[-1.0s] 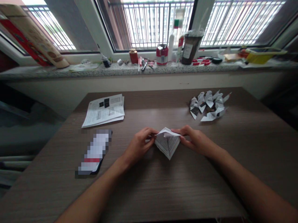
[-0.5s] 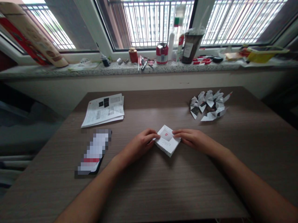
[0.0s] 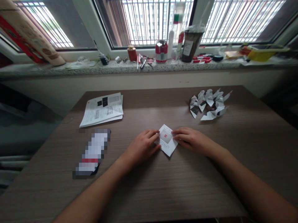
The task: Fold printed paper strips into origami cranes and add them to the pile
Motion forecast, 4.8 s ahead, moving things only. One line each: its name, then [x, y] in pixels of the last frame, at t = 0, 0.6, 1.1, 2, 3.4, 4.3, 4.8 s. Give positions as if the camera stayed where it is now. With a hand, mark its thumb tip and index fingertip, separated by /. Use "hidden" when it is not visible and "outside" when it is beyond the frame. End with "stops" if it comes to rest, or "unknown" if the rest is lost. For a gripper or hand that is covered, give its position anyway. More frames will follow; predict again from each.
folded printed paper square: [167, 140] [169, 139] [171, 139] [172, 138] [171, 134] [168, 131] [165, 131]
left hand: [159, 146]/[162, 139] [166, 151]/[170, 140] [166, 150]/[167, 133] [164, 151]/[169, 138] [164, 150]/[164, 135] [159, 144]/[161, 132] [161, 145]/[164, 133]
right hand: [179, 142]/[173, 141] [171, 142]/[165, 129] [172, 142]/[165, 129] [174, 139]/[174, 122] [173, 147]/[173, 126] [173, 145]/[166, 133] [173, 145]/[166, 131]

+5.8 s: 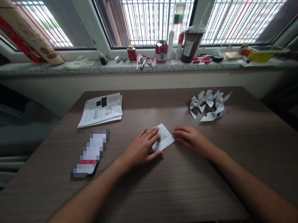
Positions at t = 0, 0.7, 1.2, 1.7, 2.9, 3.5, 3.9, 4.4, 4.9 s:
folded printed paper square: [162, 138] [164, 139] [167, 140] stops
left hand: [162, 154]/[162, 137] [163, 156]/[165, 137] [167, 165]/[170, 146] [170, 170]/[173, 152] [172, 171]/[177, 152] stops
right hand: [178, 140]/[171, 135] [177, 138]/[172, 137] [175, 135]/[175, 136] [173, 133]/[173, 134] [172, 132]/[172, 132] [176, 140]/[171, 134] [178, 150]/[170, 139] stops

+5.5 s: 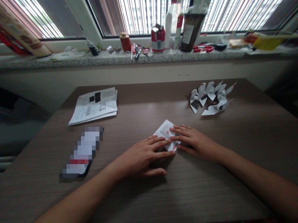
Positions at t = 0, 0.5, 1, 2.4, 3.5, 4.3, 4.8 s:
left hand: [166, 176]/[176, 154] [165, 180]/[176, 153] [167, 177]/[175, 152] [164, 170]/[173, 153] [166, 169]/[173, 149] stops

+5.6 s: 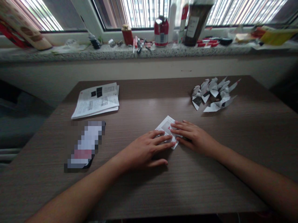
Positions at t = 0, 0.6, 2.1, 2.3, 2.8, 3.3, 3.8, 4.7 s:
left hand: [167, 164]/[177, 144] [168, 161]/[177, 142] [170, 163]/[176, 142] [170, 163]/[176, 142] [169, 164]/[176, 143] [169, 160]/[176, 143] [170, 156]/[173, 138] [173, 166]/[178, 146]
right hand: [178, 139]/[170, 131] [179, 138]/[170, 133] [185, 145]/[173, 137] [185, 140]/[174, 133] [184, 132]/[175, 123] [185, 136]/[176, 127] [185, 146]/[174, 141] [180, 132]/[179, 131]

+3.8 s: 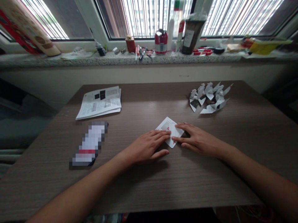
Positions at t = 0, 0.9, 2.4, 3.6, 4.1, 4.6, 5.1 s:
left hand: [169, 154]/[172, 138] [172, 163]/[177, 145] [170, 154]/[171, 138] [163, 146]/[168, 138] [157, 139]/[163, 134] [157, 137]/[161, 133] [158, 138]/[159, 137]
right hand: [183, 146]/[173, 140] [178, 132]/[177, 131] [176, 147]/[177, 147] [176, 137]/[167, 129] [175, 139]/[166, 128] stops

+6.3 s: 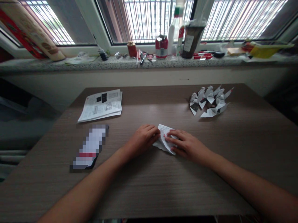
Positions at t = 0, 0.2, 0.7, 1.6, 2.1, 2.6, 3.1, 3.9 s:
left hand: [160, 136]/[159, 137] [160, 135]/[159, 136] [161, 134]/[160, 134] [160, 146]/[166, 139] [164, 153]/[168, 136] [165, 153]/[168, 135] [165, 152]/[168, 135] [163, 152]/[168, 137]
right hand: [172, 149]/[165, 140] [172, 150]/[168, 148] [175, 156]/[166, 151] [176, 153]/[167, 150] [176, 146]/[168, 135] [175, 146]/[167, 136] [176, 148]/[167, 141] [176, 147]/[167, 141]

